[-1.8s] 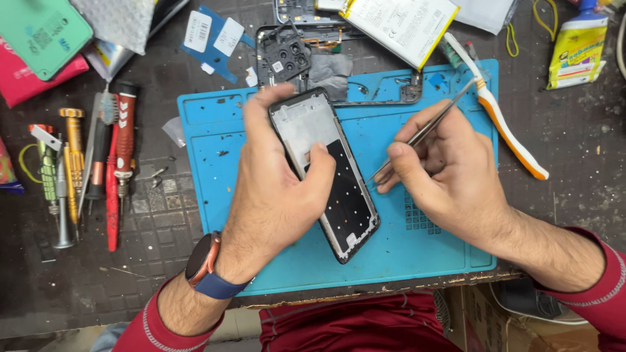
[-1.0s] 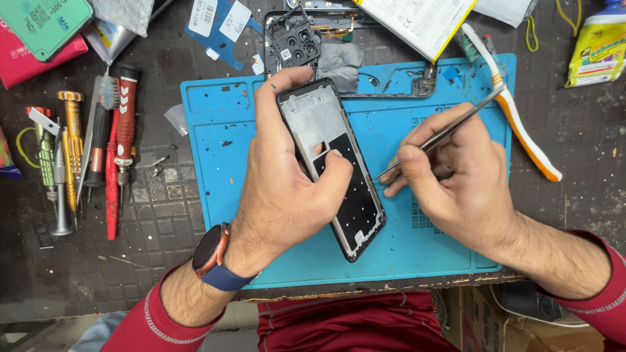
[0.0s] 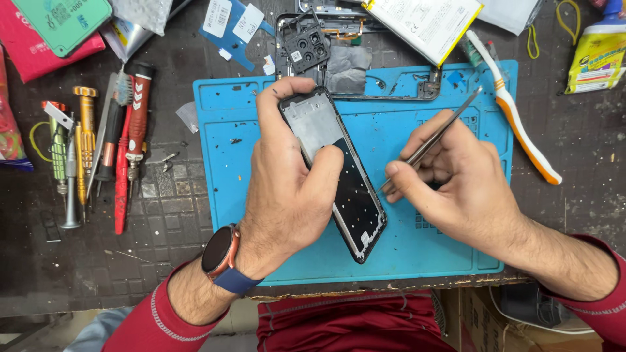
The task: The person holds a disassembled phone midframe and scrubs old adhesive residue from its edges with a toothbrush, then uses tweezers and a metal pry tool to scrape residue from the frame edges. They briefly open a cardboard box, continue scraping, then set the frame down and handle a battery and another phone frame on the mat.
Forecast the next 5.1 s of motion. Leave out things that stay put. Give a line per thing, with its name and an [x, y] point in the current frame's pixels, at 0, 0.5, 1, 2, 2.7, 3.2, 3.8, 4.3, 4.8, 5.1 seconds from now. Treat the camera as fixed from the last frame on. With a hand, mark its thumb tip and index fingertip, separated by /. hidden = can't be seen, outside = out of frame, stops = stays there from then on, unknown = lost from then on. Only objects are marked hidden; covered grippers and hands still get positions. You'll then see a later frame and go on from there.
metal tweezers: [431, 140] [430, 142] [432, 140] [422, 150] [422, 147] [421, 148] [429, 139] stops
right hand: [398, 171]/[414, 152] [398, 170]/[414, 155] [397, 171]/[412, 158] [394, 180]/[408, 173] [393, 179]/[405, 171] [393, 181]/[405, 175] [399, 167]/[407, 155] [397, 166]/[406, 153] [394, 171]/[402, 160] [394, 172]/[401, 160]

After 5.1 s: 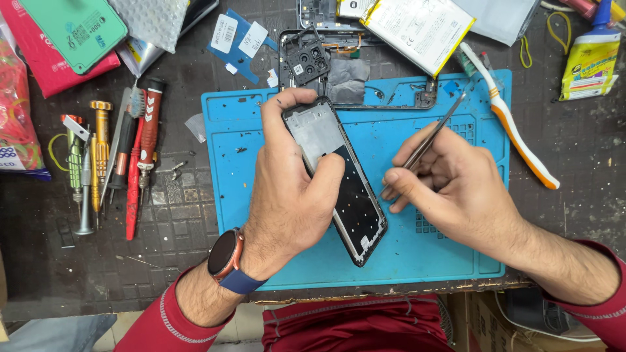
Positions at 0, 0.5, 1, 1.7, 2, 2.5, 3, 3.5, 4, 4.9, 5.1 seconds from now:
black and silver phone midframe: [335, 181] [335, 182] [334, 181] [310, 186] [307, 196] [319, 196] [332, 195] [335, 196] [338, 197] stops
metal tweezers: [424, 145] [429, 142] [413, 163] [400, 132] stops
white and orange toothbrush: [504, 116] [504, 116] [504, 116] [504, 116] [524, 106] [455, 260] [410, 232] [422, 252] [430, 264] [430, 247] [485, 202]
left hand: [326, 152]/[307, 95] [326, 152]/[307, 95] [325, 152]/[305, 94] [292, 183]/[264, 92] [280, 200]/[258, 89] [303, 184]/[289, 111] [321, 175]/[313, 114] [322, 179]/[318, 121] [325, 177]/[322, 117] [331, 175]/[330, 122] [326, 176]/[330, 119]
right hand: [395, 178]/[402, 166] [397, 171]/[404, 158] [394, 196]/[398, 187] [471, 112]/[502, 91] [507, 99]/[531, 92] [433, 265]/[433, 212] [392, 242]/[379, 192] [402, 259]/[384, 207] [413, 264]/[396, 209] [407, 239]/[398, 193] [465, 199]/[469, 167]

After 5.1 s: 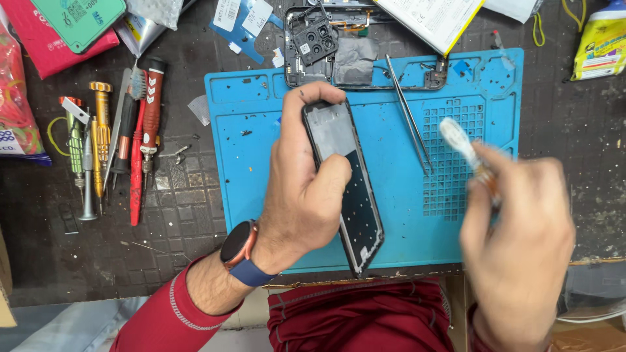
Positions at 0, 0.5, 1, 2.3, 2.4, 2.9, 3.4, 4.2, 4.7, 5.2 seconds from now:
black and silver phone midframe: [344, 186] [347, 188] [357, 197] [362, 194] [361, 194] [364, 194] stops
metal tweezers: [408, 113] [413, 105] [440, 78] [432, 93] [435, 95] [445, 98] stops
white and orange toothbrush: [491, 186] [543, 91] stops
left hand: [332, 161]/[336, 102] [340, 152]/[339, 100] [349, 148]/[348, 118] [350, 149]/[343, 116] [349, 151]/[342, 117] [349, 147]/[342, 114] [348, 148]/[342, 117] stops
right hand: [471, 183]/[476, 151] [416, 125]/[438, 111] [406, 116]/[411, 96] [394, 123]/[400, 117] [396, 121]/[400, 115] [400, 123]/[407, 115] [401, 122]/[408, 114] [402, 122]/[406, 117] stops

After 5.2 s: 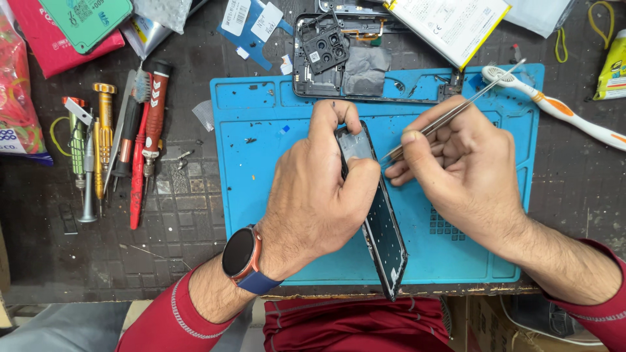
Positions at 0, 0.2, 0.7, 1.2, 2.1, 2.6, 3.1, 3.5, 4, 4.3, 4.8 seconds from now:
black and silver phone midframe: [373, 207] [372, 207] [373, 207] [372, 208] [371, 208] [371, 207] [387, 163] [430, 103] [439, 108] [415, 193] [369, 190]
metal tweezers: [454, 110] [454, 112] [451, 112] [457, 114] [455, 116] [450, 118] [530, 96] [591, 157] [605, 160] [570, 144] [509, 84]
left hand: [357, 158]/[353, 127] [357, 157]/[351, 127] [356, 158]/[353, 126] [358, 154]/[352, 124] [356, 152]/[352, 123] [354, 150]/[352, 124] [347, 140]/[341, 114] [359, 141]/[312, 116] [384, 172]/[347, 122] [405, 220]/[406, 183] [370, 178]/[375, 167]
right hand: [409, 137]/[415, 133] [410, 138]/[415, 134] [410, 141]/[416, 137] [411, 142]/[419, 138] [409, 145]/[416, 142] [408, 147]/[414, 145] [528, 104]/[504, 110] [610, 166]/[579, 146] outside/[607, 136] [605, 153]/[551, 137] [460, 104]/[461, 96]

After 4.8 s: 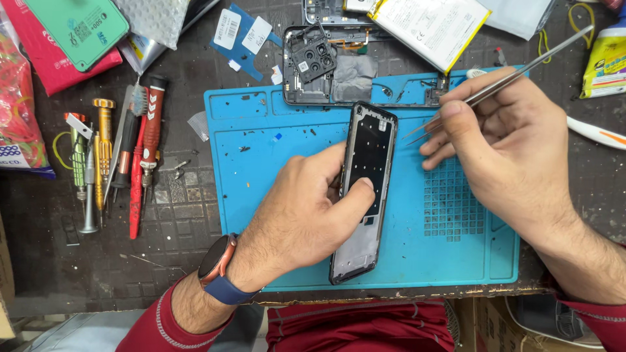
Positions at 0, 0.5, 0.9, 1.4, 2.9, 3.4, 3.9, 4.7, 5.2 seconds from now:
black and silver phone midframe: [364, 194] [363, 195] [363, 200] [360, 199] [351, 189] [133, 121] [101, 128] [129, 120] [180, 116]
metal tweezers: [497, 85] [483, 88] [495, 84] [492, 92] [487, 120] [423, 161] [391, 156] [387, 111] [384, 80]
left hand: [364, 182]/[369, 171] [363, 184]/[358, 185] [363, 190]/[361, 192] [361, 187]/[355, 192] [347, 176]/[347, 180] [97, 130]/[105, 133] [32, 139]/[69, 138] [82, 132]/[96, 137] [162, 129]/[185, 110]
right hand: [450, 106]/[451, 98] [439, 104]/[443, 100] [441, 104]/[445, 93] [435, 116]/[436, 105] [450, 138]/[442, 128] [419, 174]/[423, 156] [381, 173]/[385, 151] [317, 159]/[314, 150] [373, 95]/[393, 69]

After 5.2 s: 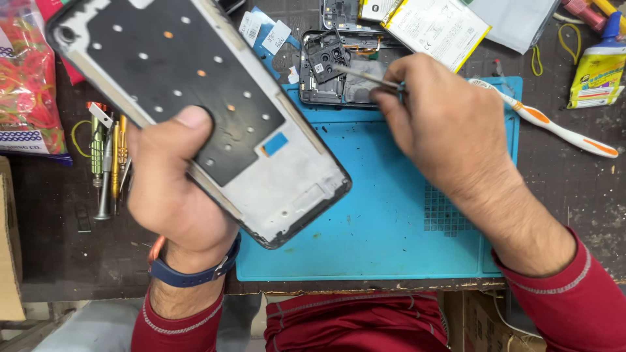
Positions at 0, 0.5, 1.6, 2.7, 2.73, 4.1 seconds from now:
black and silver phone midframe: [201, 110] [243, 113] [352, 198] stops
metal tweezers: [389, 85] [429, 61] [475, 112] [461, 130] [462, 130] [450, 124]
left hand: [183, 120]/[206, 104] [248, 132]/[267, 113] [351, 186]/[343, 191] [360, 174]/[343, 192] stops
right hand: [378, 99]/[398, 76] [437, 81]/[434, 71] [419, 133]/[429, 112] [408, 150]/[417, 134] [407, 151]/[416, 134] [404, 151]/[412, 135]

